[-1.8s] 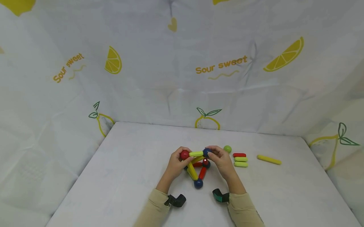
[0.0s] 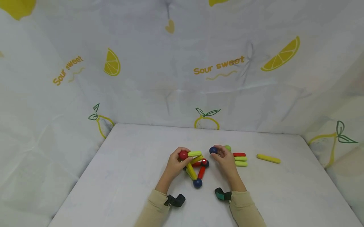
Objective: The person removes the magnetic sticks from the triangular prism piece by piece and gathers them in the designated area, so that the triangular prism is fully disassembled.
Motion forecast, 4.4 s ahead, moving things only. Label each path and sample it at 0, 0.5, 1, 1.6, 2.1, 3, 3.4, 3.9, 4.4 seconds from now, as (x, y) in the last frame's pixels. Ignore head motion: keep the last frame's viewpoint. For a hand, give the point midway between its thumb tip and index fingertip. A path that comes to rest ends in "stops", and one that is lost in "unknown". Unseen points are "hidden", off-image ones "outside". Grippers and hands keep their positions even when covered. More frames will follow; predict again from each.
short red magnetic stick: (204, 162) (204, 162) (204, 162) (204, 162) (204, 162) (203, 162) (208, 160) (211, 160) (212, 158)
right hand: (217, 150) (218, 148) (219, 148) (219, 147) (215, 151) (206, 162) (211, 160) (217, 157) (219, 155)

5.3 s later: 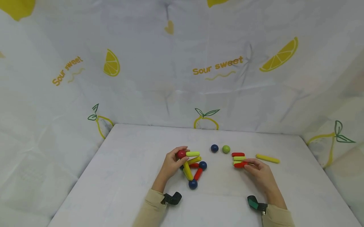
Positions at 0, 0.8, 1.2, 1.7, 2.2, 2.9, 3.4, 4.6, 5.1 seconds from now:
short lime magnetic stick: (193, 154) (193, 154) (193, 154) (193, 154) (193, 154) (192, 154) (197, 151) (240, 164) (239, 168)
right hand: (249, 163) (250, 167) (252, 161) (239, 159) (215, 159) (199, 154) (204, 152) (248, 163) (247, 167)

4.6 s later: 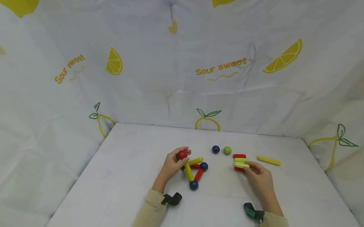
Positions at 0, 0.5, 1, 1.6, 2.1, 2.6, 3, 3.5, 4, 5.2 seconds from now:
short lime magnetic stick: (242, 165) (241, 169) (241, 172) stops
long yellow magnetic stick: (195, 161) (195, 161) (195, 161) (195, 161) (195, 161) (195, 161) (195, 161) (195, 162) (198, 159) (262, 156)
right hand: (249, 165) (248, 169) (250, 172) (252, 169) (247, 164) (221, 162) (206, 161) (203, 162) (208, 160) (273, 158)

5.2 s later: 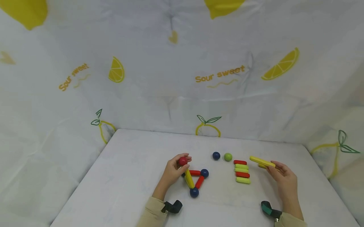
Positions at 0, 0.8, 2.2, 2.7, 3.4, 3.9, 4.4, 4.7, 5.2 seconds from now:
long yellow magnetic stick: (262, 162) (270, 169) (272, 172) stops
left hand: (193, 161) (193, 161) (193, 160) (190, 162) (191, 169) (194, 171) stops
right hand: (274, 164) (283, 171) (289, 173) (291, 170) (252, 160) (214, 169) (207, 175) (207, 175) (210, 174)

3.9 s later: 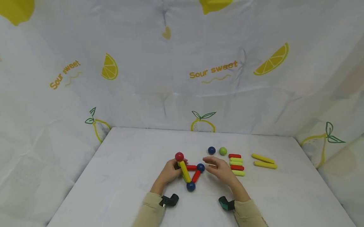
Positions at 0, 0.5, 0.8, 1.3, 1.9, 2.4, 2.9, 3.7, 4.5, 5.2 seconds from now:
blue magnetic ball: (200, 168) (201, 168) (201, 168) (206, 167) (215, 159) (215, 159) (217, 157) stops
right hand: (209, 164) (203, 169) (203, 169) (206, 168) (217, 159) (218, 159) (219, 155) (218, 152) (186, 154) (186, 153)

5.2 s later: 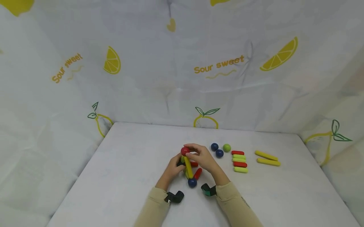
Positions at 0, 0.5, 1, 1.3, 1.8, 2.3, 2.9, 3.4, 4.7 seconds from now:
red magnetic ball: (185, 151) (184, 152) (184, 152) (186, 146) (197, 146) (200, 148) stops
right hand: (189, 150) (188, 151) (188, 150) (191, 145) (201, 145) (204, 146) (205, 147) (201, 147) (187, 156)

